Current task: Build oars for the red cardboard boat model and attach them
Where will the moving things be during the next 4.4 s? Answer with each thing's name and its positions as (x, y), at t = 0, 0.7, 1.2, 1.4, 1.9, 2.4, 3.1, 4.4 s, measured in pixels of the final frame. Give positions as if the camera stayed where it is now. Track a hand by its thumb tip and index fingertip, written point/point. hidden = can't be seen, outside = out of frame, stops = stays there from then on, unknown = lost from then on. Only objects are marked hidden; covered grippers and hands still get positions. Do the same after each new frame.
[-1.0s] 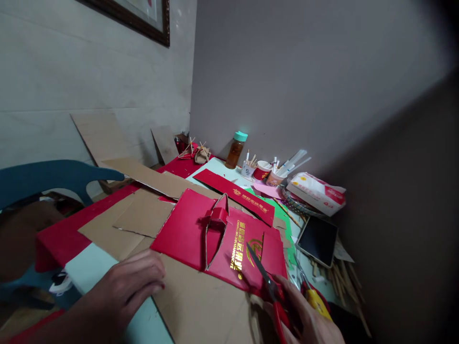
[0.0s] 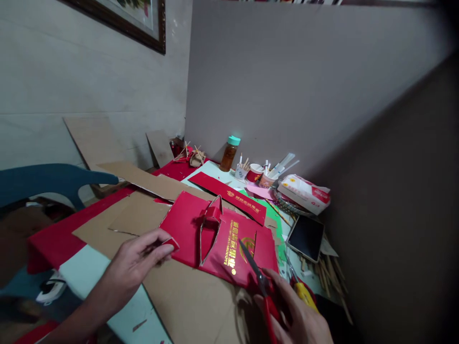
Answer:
red-handled scissors: (266, 280) (278, 265) (278, 267) (286, 267) (276, 283) (278, 272) (241, 282) (241, 290)
small red-and-brown cardboard piece: (171, 245) (251, 281) (251, 279) (254, 275) (244, 280) (240, 269) (219, 239) (229, 250)
left hand: (175, 243)/(172, 250) (254, 278)/(234, 275) (255, 268)/(245, 269) (250, 267)/(236, 263) (248, 285)/(248, 282) (247, 268)/(236, 275) (229, 238)/(216, 248) (236, 245)/(224, 259)

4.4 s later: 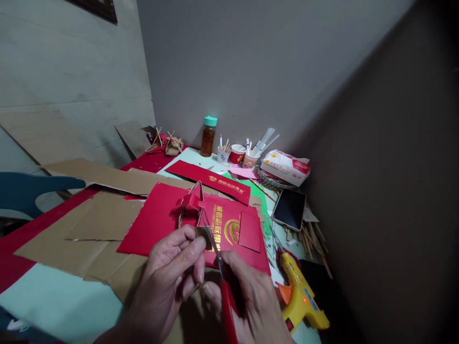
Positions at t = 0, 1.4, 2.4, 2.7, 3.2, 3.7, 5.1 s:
red-handled scissors: (223, 277) (228, 281) (220, 284) (220, 284) (220, 296) (218, 293) (214, 299)
small red-and-brown cardboard piece: (204, 239) (201, 247) (191, 248) (193, 254) (180, 261) (183, 251) (181, 259)
left hand: (209, 233)/(201, 250) (204, 244)/(192, 266) (193, 245)/(185, 272) (199, 253)/(191, 276) (186, 259)/(166, 286) (179, 243)/(172, 274) (179, 252)/(170, 283)
right hand: (206, 282)/(211, 275) (219, 288)/(219, 290) (207, 293)/(209, 291) (213, 293)/(205, 284) (219, 304)/(208, 293) (208, 301)/(203, 290) (197, 314)/(197, 293)

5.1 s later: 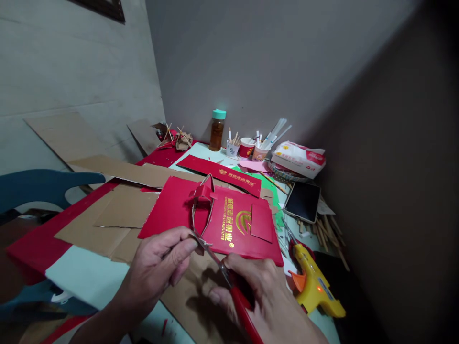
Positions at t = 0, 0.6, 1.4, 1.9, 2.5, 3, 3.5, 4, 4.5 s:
red-handled scissors: (229, 281) (230, 283) (227, 284) (212, 304) outside (215, 291) (240, 265) (248, 258) (226, 288)
small red-and-brown cardboard piece: (197, 244) (197, 254) (202, 256) (181, 288) (176, 312) (170, 342) (199, 282) (198, 278) (176, 259)
left hand: (195, 237)/(188, 264) (200, 247)/(196, 273) (209, 253)/(202, 272) (186, 276)/(183, 294) unknown
right hand: (214, 293)/(213, 275) (221, 292)/(213, 286) (221, 287)/(207, 273) (190, 321)/(210, 327) outside outside/(190, 298) (196, 302)/(216, 260) (209, 280)/(226, 263) (188, 326)/(209, 290)

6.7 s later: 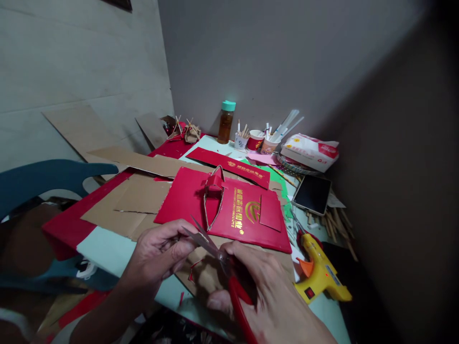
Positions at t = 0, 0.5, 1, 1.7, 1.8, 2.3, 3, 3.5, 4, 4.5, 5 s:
red-handled scissors: (229, 272) (229, 271) (230, 273) (224, 285) (233, 275) (247, 260) (260, 251) (262, 254) (267, 246) (272, 246) (264, 248)
small red-and-brown cardboard piece: (194, 241) (196, 240) (199, 245) (192, 268) (187, 269) (222, 284) (234, 271) (235, 278) (237, 266) (244, 259) (242, 261)
left hand: (201, 237)/(198, 244) (200, 236)/(201, 247) (207, 236)/(195, 254) (192, 262)/(185, 280) (188, 264)/(178, 284) (215, 270)/(206, 294) (171, 285)/(200, 277) (202, 258)/(210, 264) (225, 251)/(230, 266) (218, 258)/(241, 255) (231, 248)/(229, 242)
right hand: (208, 291)/(224, 285) (210, 288)/(216, 279) (225, 276)/(222, 293) (209, 297)/(228, 308) (208, 292)/(229, 297) (219, 309)/(223, 267) (239, 286)/(236, 253) (246, 276)/(232, 245) (247, 261)/(238, 240) (251, 257)/(240, 240) (237, 287)/(242, 250)

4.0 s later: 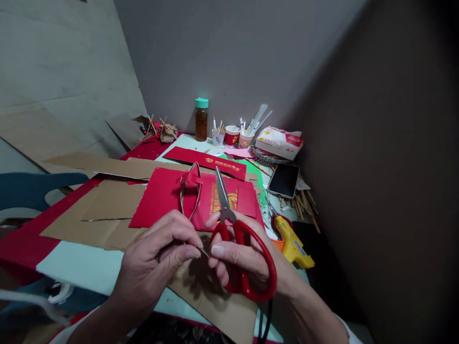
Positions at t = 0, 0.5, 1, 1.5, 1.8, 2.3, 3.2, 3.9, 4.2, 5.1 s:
red-handled scissors: (232, 229) (235, 228) (229, 232) (238, 220) (231, 238) (216, 246) (218, 250) (215, 254) (213, 255) (213, 260)
small red-and-brown cardboard piece: (204, 252) (212, 245) (211, 247) (193, 233) (180, 211) (186, 209) (187, 216) (186, 222) (180, 227) (176, 233)
left hand: (195, 241)/(198, 253) (189, 249)/(212, 242) (203, 237)/(202, 233) (193, 226)/(192, 235) (185, 207)/(178, 210) (191, 205)/(183, 211) (189, 214)/(182, 223) (184, 217)/(178, 238) (180, 220)/(174, 239) (172, 225)/(164, 250)
right hand: (210, 245)/(207, 229) (212, 240)/(209, 228) (202, 270)/(211, 237) (207, 238)/(220, 222) (204, 246)/(214, 224) (189, 271)/(204, 241) (196, 263)/(205, 250) (205, 260)/(202, 255) (208, 259)/(205, 272) (214, 265)/(207, 279)

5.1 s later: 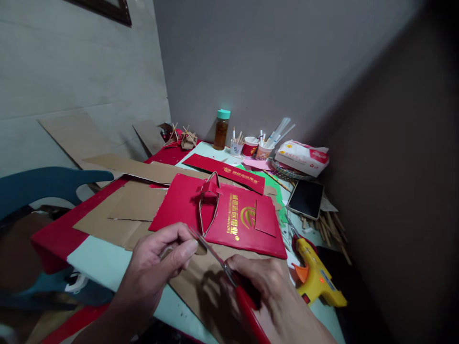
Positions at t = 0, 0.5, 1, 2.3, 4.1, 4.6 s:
red-handled scissors: (234, 281) (223, 291) (228, 291) (314, 225) (287, 222) (303, 226)
small red-and-brown cardboard piece: (199, 247) (187, 265) (167, 271) (239, 237) (235, 234) hidden
left hand: (197, 237)/(186, 262) (184, 255)/(182, 277) (165, 265)/(153, 288) (237, 227)/(234, 231) unknown
right hand: (235, 287)/(227, 301) (214, 302)/(223, 314) (211, 303)/(228, 308) (288, 211)/(303, 238) (266, 221)/(272, 218) (272, 235)/(279, 224)

